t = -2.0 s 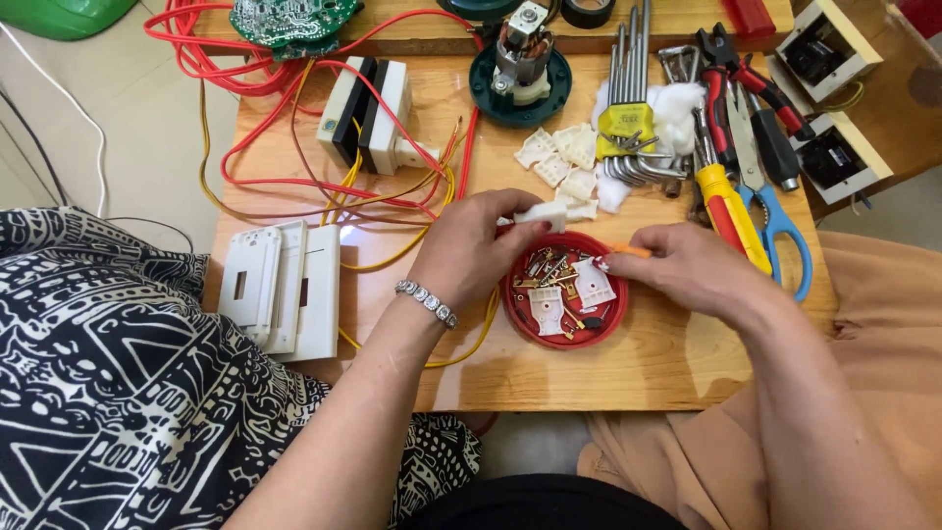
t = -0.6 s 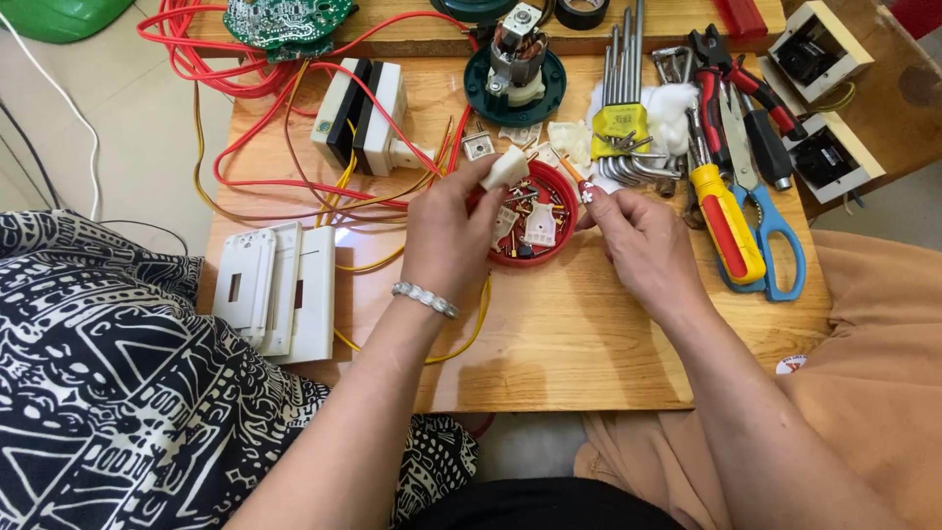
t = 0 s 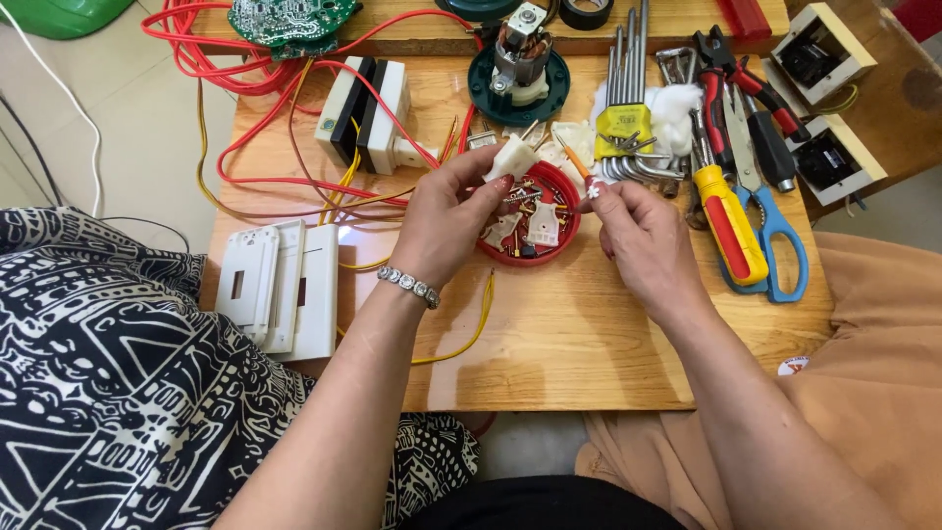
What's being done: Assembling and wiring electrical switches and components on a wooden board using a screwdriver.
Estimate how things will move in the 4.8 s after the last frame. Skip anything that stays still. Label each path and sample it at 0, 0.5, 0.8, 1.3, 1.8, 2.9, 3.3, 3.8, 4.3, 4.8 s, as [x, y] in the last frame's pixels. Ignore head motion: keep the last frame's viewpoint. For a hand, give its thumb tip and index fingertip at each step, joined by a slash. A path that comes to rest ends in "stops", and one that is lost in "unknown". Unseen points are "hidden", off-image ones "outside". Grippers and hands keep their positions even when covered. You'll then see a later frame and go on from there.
orange-handled small screwdriver: [574, 159] [604, 157] [589, 174] [583, 167] [591, 156] [588, 145] [580, 191] [572, 205] [652, 177] [557, 199]
white plug cover half: [511, 159] [561, 200] [542, 207] [545, 203] [544, 202] [544, 160] [540, 250] [552, 226] [621, 223] [626, 224]
white plug base half: [514, 163] [561, 205] [543, 213] [545, 209] [545, 208] [535, 177] [501, 156] [493, 143] [485, 149] [485, 151]
red electrical cord: [465, 132] [471, 143] [471, 146] [468, 150] [470, 152] [473, 143] [474, 126] [475, 124] [469, 128] [477, 120]
brass plug pin: hidden hidden hidden hidden hidden hidden [521, 133] [503, 117] [496, 127] [489, 124]
brass plug pin: hidden hidden hidden hidden hidden hidden [532, 137] [515, 120] [506, 131] [499, 127]
left hand: [504, 185]/[505, 148] [571, 215]/[569, 179] [561, 228]/[552, 197] [573, 227]/[556, 182] [574, 220]/[559, 187] [544, 182]/[545, 171] [489, 150]/[502, 153] [497, 165]/[488, 150] [482, 170]/[478, 160] [482, 174]/[490, 185]
right hand: [596, 185]/[580, 211] [591, 182]/[592, 211] [568, 195]/[572, 204] [577, 195]/[581, 220] [579, 185]/[584, 210] [590, 175]/[581, 188] [546, 223]/[571, 222] [551, 251]/[580, 224] [627, 211]/[652, 193] [551, 235]/[561, 202]

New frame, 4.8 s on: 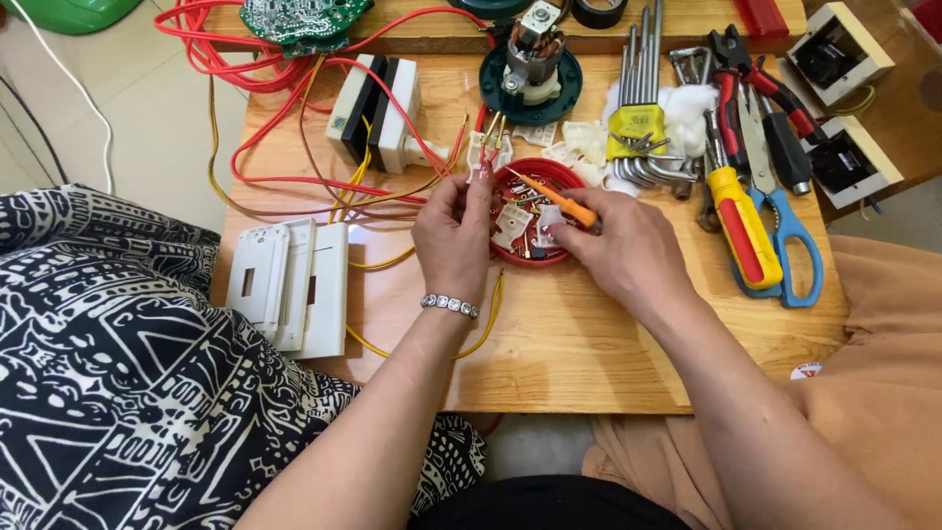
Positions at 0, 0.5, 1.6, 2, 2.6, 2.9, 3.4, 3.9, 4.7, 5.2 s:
orange-handled small screwdriver: [559, 200] [652, 156] [540, 195] [669, 174] [537, 185] [512, 197] [513, 206] [515, 211] [524, 219] [526, 221]
white plug base half: [487, 152] [486, 153] [475, 154] [487, 154] [486, 153] [465, 148] [467, 156] [468, 154] [483, 162] [506, 174]
white plastic plug shell: [551, 224] [596, 186] [628, 212] stops
white plastic plug shell: [511, 224] [511, 224] [515, 226] [621, 200] stops
red electrical cord: [480, 121] [478, 120] [477, 122] [478, 123] [473, 186] [465, 182] [466, 213] [481, 213] [489, 212] [486, 137]
left hand: [484, 175]/[492, 186] [482, 176]/[490, 189] [473, 177]/[484, 185] [493, 181]/[475, 159] [501, 183]/[484, 145] [502, 177]/[507, 168] [451, 126]/[503, 144] [470, 154]/[485, 133] [456, 140]/[499, 156] [487, 153]/[534, 188]
right hand: [553, 236]/[563, 203] [623, 189]/[633, 185] [525, 237]/[542, 222] [642, 202]/[659, 199] [565, 219]/[547, 195] [539, 231]/[524, 216] [546, 234]/[529, 219] [537, 240]/[526, 224] [530, 244]/[531, 222] [522, 232]/[525, 213]

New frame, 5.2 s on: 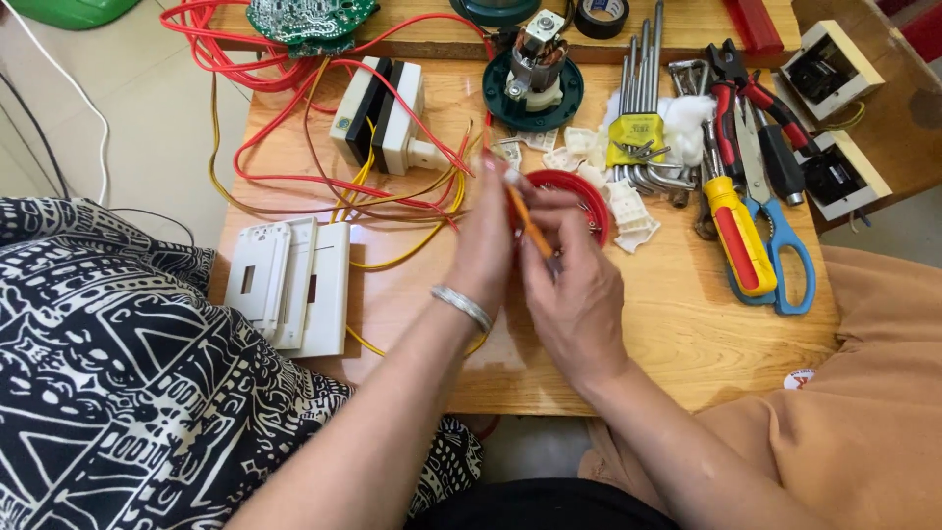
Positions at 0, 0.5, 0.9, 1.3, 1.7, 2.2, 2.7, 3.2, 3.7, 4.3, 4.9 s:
orange-handled small screwdriver: [528, 224] [565, 210] [503, 236] [506, 233] [607, 205] [682, 183] [633, 177] [626, 188] [635, 183] [641, 182] [616, 197]
white plug base half: [508, 177] [486, 186] [471, 180] [474, 180] [491, 175] [529, 179] [570, 193] [559, 201] [565, 195] [552, 202] [541, 215]
red electrical cord: [489, 140] [495, 220] [484, 201] [492, 202] [495, 217] [482, 158] [480, 162] [480, 158] [478, 153] stops
left hand: [490, 155]/[536, 191] [457, 167]/[500, 193] [447, 166]/[490, 186] [451, 163]/[495, 183] [473, 156]/[510, 187] [542, 187]/[544, 175] [557, 208]/[567, 191] [538, 206]/[543, 196] [549, 196]/[556, 185] [537, 197]/[545, 187] [512, 173]/[526, 186]
right hand: [524, 234]/[527, 216] [528, 234]/[534, 224] [499, 259]/[503, 247] [507, 249]/[520, 244] [580, 206]/[586, 218] [656, 198]/[660, 197] [590, 197]/[594, 183] [577, 203]/[587, 200] [583, 202]/[593, 204] [595, 202]/[601, 201] [585, 207]/[589, 194]

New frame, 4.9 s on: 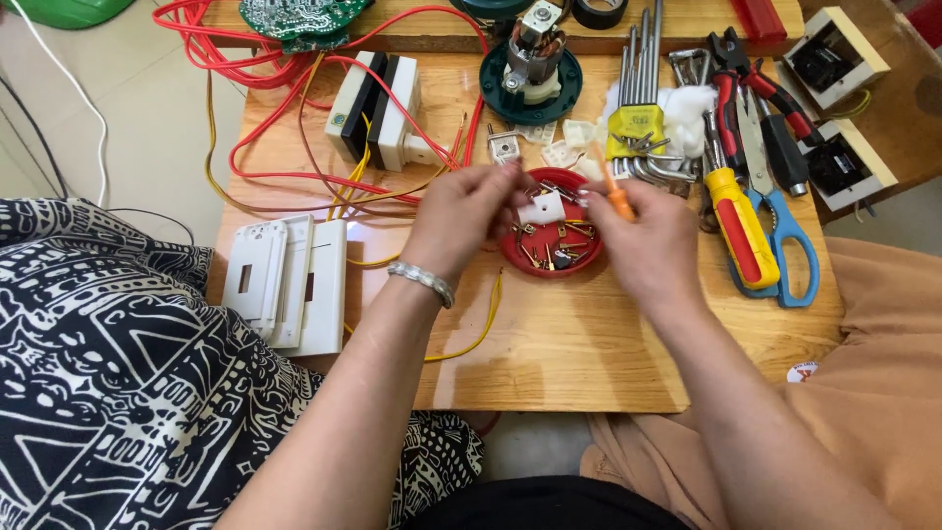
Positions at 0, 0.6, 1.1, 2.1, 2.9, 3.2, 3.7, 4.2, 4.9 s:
orange-handled small screwdriver: [615, 191] [614, 182] [706, 151] [689, 171] [588, 197] [562, 194] [539, 209] stops
white plug base half: [540, 211] [557, 186] [661, 142] [630, 163] stops
brass plug pin: hidden hidden hidden [537, 182] [523, 182] [523, 172] [511, 163] [513, 164] [517, 168]
left hand: [510, 168]/[525, 181] [508, 162]/[514, 169] [523, 212]/[518, 221] [529, 202]/[527, 203] [536, 208]/[523, 184] [509, 182]/[512, 183] [499, 175]/[505, 193] [501, 175]/[508, 189] [505, 176]/[510, 185]
right hand: [585, 201]/[588, 189] [564, 204]/[580, 196] [668, 164]/[687, 160] [680, 198]/[697, 183] [582, 224]/[575, 199] [583, 226]/[574, 193] [571, 236]/[556, 212] stops

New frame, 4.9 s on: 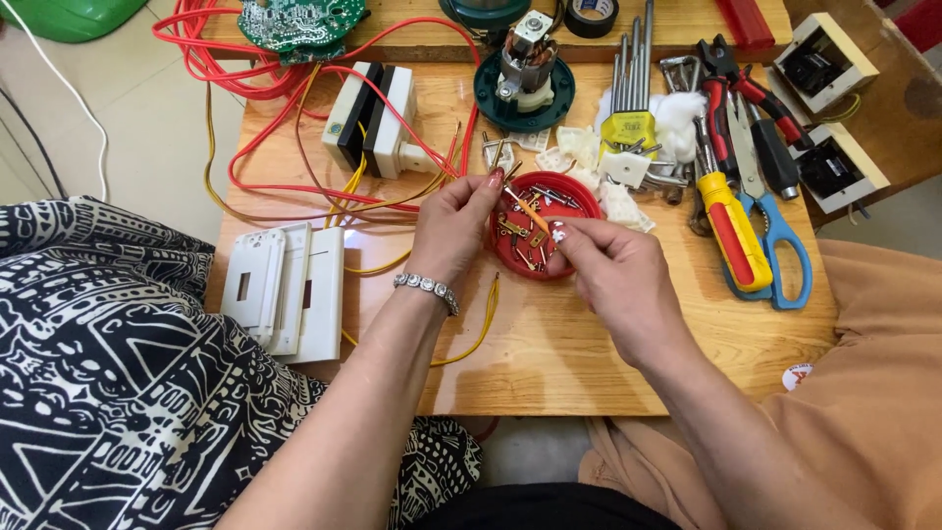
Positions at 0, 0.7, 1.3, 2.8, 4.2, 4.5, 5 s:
orange-handled small screwdriver: [534, 216] [538, 214] [539, 218] [605, 200] [585, 204] [558, 194] [539, 206]
red electrical cord: [467, 147] [463, 144] [463, 143] [463, 147] [465, 155] [442, 177] [431, 185]
brass plug pin: [512, 171] [515, 176] [516, 175] [540, 198] hidden hidden hidden
brass plug pin: [497, 155] [504, 161] [501, 159] [519, 182] [514, 146] [497, 138] [489, 147]
left hand: [500, 178]/[505, 187] [503, 187]/[509, 196] [502, 187]/[509, 196] [535, 202]/[528, 210] [512, 167]/[510, 147] [494, 159]/[477, 141] [484, 160]/[479, 162]
right hand: [562, 234]/[547, 218] [562, 236]/[547, 234] [566, 248]/[547, 223] [574, 220]/[568, 202] [569, 220]/[564, 232] [563, 221]/[553, 235] [563, 223]/[543, 212]

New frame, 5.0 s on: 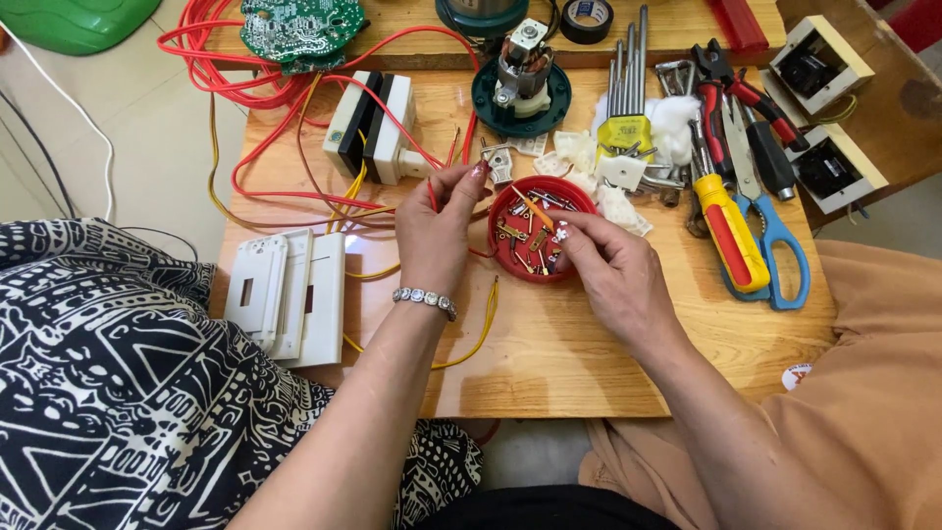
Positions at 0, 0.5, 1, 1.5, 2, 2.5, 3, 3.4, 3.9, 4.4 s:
orange-handled small screwdriver: [539, 213] [530, 219] [533, 222] [527, 224] [540, 231] [550, 234] [579, 222] [609, 201] [609, 203] [611, 214]
red electrical cord: [433, 194] [443, 198] [447, 201] [444, 203] [448, 204] [453, 205] [451, 200] [477, 183] [443, 190] [467, 146]
brass plug pin: [489, 156] [498, 170] [503, 178] [503, 182] [505, 181] [511, 183] [515, 179] [564, 229] hidden hidden
left hand: [484, 169]/[480, 170] [490, 179]/[496, 187] [498, 183]/[500, 195] [494, 193]/[495, 199] [495, 193]/[498, 202] [505, 195]/[503, 203] [510, 190]/[504, 196] [558, 237]/[557, 230] [477, 171]/[483, 180] [463, 172]/[478, 130]
right hand: [563, 231]/[543, 219] [556, 232]/[541, 218] [563, 234]/[547, 225] [548, 242]/[535, 226] [551, 244]/[545, 231] [557, 245]/[552, 234] [564, 240]/[572, 233] [577, 217]/[576, 219] [579, 222]/[578, 218] [593, 234]/[607, 204]

